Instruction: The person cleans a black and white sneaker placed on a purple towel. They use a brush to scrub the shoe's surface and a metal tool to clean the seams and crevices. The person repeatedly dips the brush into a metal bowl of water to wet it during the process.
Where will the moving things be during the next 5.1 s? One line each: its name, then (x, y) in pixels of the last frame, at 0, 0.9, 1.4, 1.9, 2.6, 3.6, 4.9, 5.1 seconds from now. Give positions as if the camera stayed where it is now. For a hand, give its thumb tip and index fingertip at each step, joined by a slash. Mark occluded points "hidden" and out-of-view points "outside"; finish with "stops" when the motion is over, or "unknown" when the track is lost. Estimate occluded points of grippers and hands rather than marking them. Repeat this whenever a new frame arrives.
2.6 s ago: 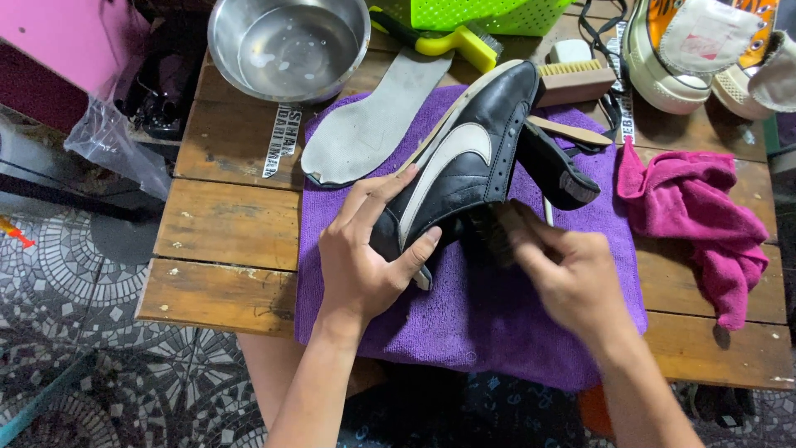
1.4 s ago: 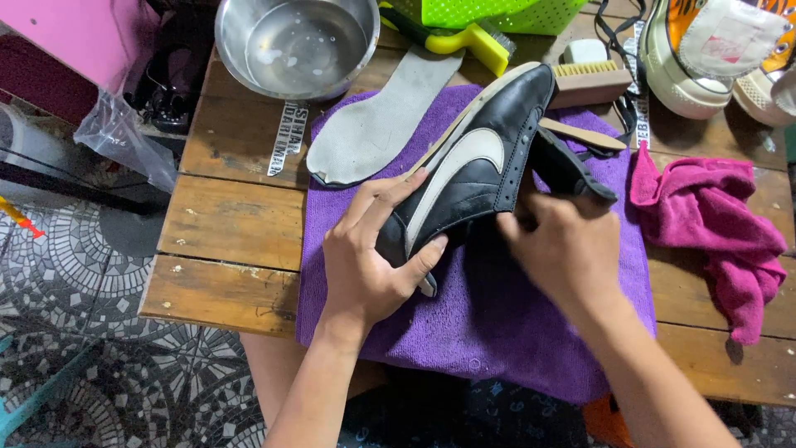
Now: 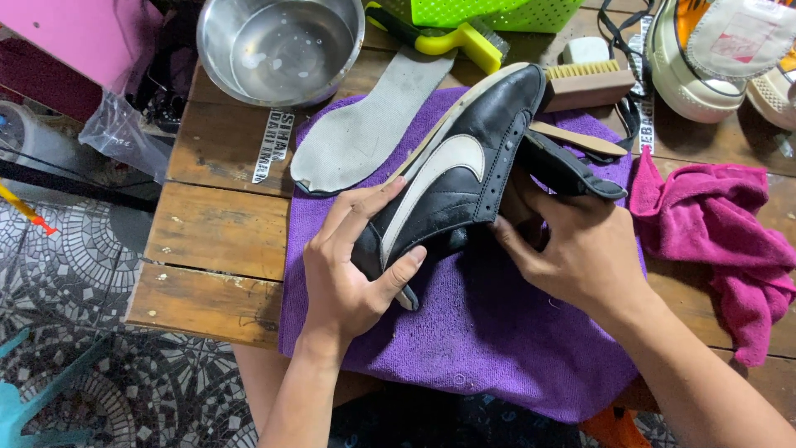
wooden brush with dark bristles: (522, 214) (435, 299) (433, 291) (456, 261) (602, 253) (623, 219) stops
thin metal hooked pick: (551, 237) (551, 237) (551, 237) (551, 237) (551, 237) (546, 244) (571, 310) (546, 289)
left hand: (421, 250)/(401, 185) (424, 244)/(401, 183) (424, 246)/(403, 184) (423, 249)/(403, 186) (415, 243)/(400, 182) (458, 277)/(453, 237) (513, 336)/(477, 258) (511, 337)/(478, 260)
right hand: (499, 220)/(515, 178) (431, 325)/(427, 279) (437, 319)/(425, 285) (452, 279)/(459, 278) (650, 277)/(619, 230) (541, 256)/(560, 261) (603, 342)/(597, 355) (581, 314)/(581, 317)

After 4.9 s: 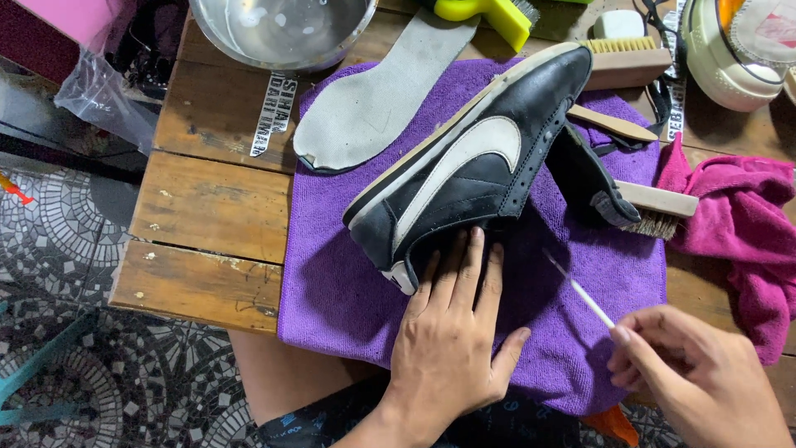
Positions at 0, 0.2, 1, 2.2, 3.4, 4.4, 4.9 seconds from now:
thin metal hooked pick: (592, 305) (570, 283) (535, 259) (542, 270) (526, 237) (534, 239) (519, 232)
left hand: (531, 330)/(497, 247) (529, 332)/(498, 249) (529, 336)/(497, 247) (530, 336)/(501, 248) (525, 324)/(482, 251) (470, 319)/(481, 239) (398, 233)/(427, 116)
right hand: (618, 337)/(610, 350) (599, 308)/(599, 312) (569, 267)/(565, 278) (575, 280)/(568, 288) (542, 236)/(526, 225) (544, 238)/(533, 234) (536, 234)/(531, 236)

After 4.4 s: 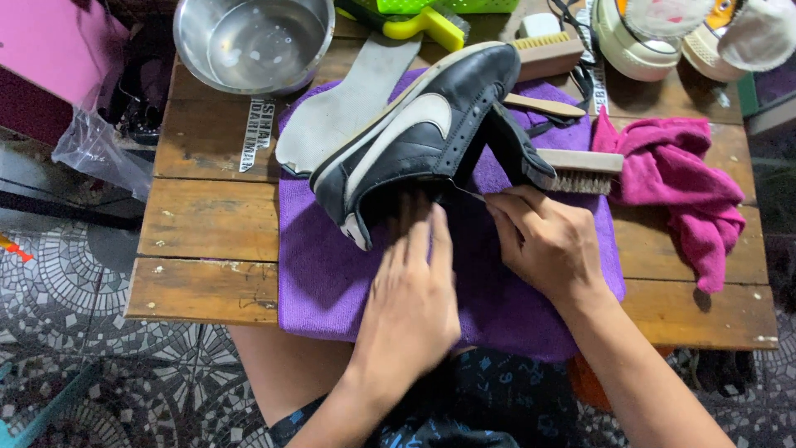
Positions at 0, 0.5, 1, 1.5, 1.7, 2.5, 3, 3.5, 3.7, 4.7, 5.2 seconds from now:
thin metal hooked pick: (475, 195) (474, 200) (472, 196) (462, 202) (455, 213) (459, 206) (464, 211) (451, 204) (455, 210) (463, 207) (491, 215)
left hand: (440, 278)/(439, 207) (371, 214)/(378, 112) (377, 192)/(364, 102) (366, 195)/(367, 108) (358, 197)/(366, 107) (363, 197)/(365, 103) (373, 196)/(367, 104) (383, 198)/(368, 105) (372, 197)/(367, 106) stops
right hand: (496, 204)/(486, 202) (491, 204)/(488, 207) (491, 200)/(480, 197) (477, 205)/(477, 209) (471, 215)/(468, 218) (474, 203)/(472, 215) (482, 207)/(479, 217) (463, 202)/(464, 211) (471, 212)/(466, 215) (479, 201)/(480, 212) (507, 207)/(504, 218)

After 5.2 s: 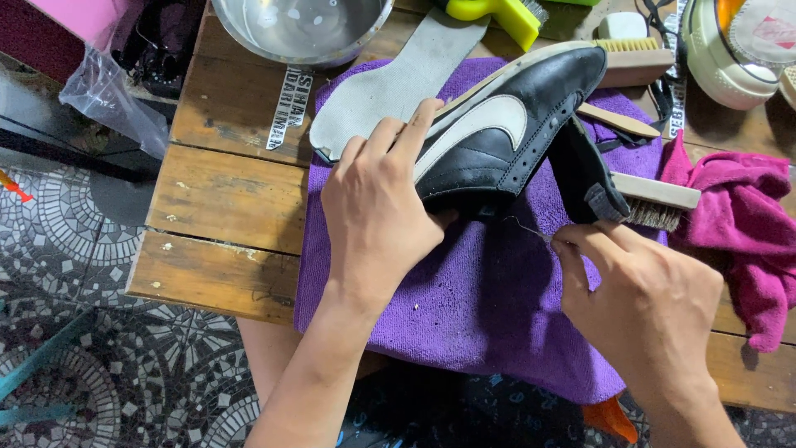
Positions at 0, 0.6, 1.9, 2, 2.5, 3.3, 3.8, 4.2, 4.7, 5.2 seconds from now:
thin metal hooked pick: (546, 238) (524, 230) (527, 236) (530, 230) (525, 241) (524, 233) (523, 238) (525, 236) (529, 254) (553, 233)
left hand: (419, 203)/(432, 102) (426, 206)/(433, 103) (461, 204)/(435, 107) (446, 200)/(438, 108) (465, 202)/(437, 108) (459, 203)/(437, 108) (461, 202)/(439, 109) (460, 199)/(440, 111) (463, 205)/(439, 110) (507, 188)/(433, 101)
right hand: (567, 232)/(562, 244) (543, 235)/(540, 233) (542, 253)/(540, 247) (543, 246)/(545, 238) (539, 258)/(537, 256) (539, 250)/(535, 246) (538, 254)/(538, 248) (537, 249)/(534, 245) (543, 264)/(543, 268) (559, 239)/(557, 234)

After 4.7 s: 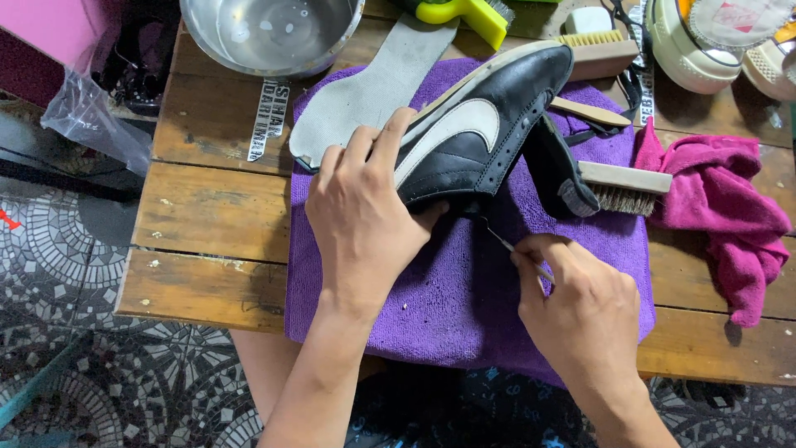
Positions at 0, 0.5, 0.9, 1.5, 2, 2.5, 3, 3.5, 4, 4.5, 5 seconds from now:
thin metal hooked pick: (510, 248) (530, 226) (555, 238) (513, 225) (506, 233) (505, 233) (532, 236) (518, 223) (517, 210) stops
left hand: (441, 204)/(408, 113) (479, 185)/(402, 105) (465, 173)/(400, 93) (386, 194)/(412, 110) (387, 198)/(411, 110) (390, 195)/(412, 112) (396, 188)/(413, 110) (388, 198)/(411, 110) (389, 202)/(414, 113) stops
right hand: (524, 257)/(524, 260) (537, 232)/(535, 226) (540, 218)/(542, 215) (526, 238)/(523, 238) (522, 252)/(526, 254) (518, 249)/(525, 253) (546, 251)/(548, 254) (528, 240)/(532, 238) (525, 225)/(539, 236) (523, 229)/(532, 236) (517, 227)/(520, 230)

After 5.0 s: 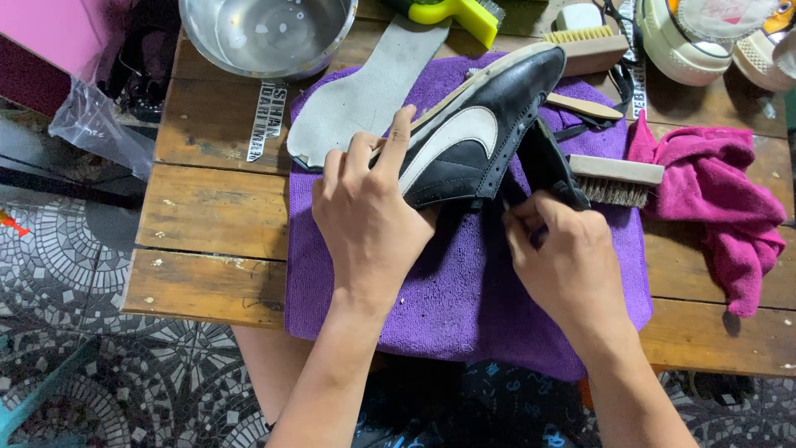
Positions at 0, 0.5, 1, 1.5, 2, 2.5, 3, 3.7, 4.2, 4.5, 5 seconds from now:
thin metal hooked pick: (507, 208) (502, 230) (487, 232) (512, 212) (502, 212) (484, 244) (508, 223) (505, 233) (493, 242) (493, 221) (512, 259)
right hand: (510, 221)/(514, 224) (504, 243)/(509, 249) (491, 249)/(499, 258) (511, 224)/(519, 229) (502, 223)/(510, 230) (489, 261)/(495, 272) (511, 240)/(521, 250) (513, 252)/(523, 259) (507, 264)/(509, 270) (504, 239)/(510, 240) (523, 281)/(524, 272)

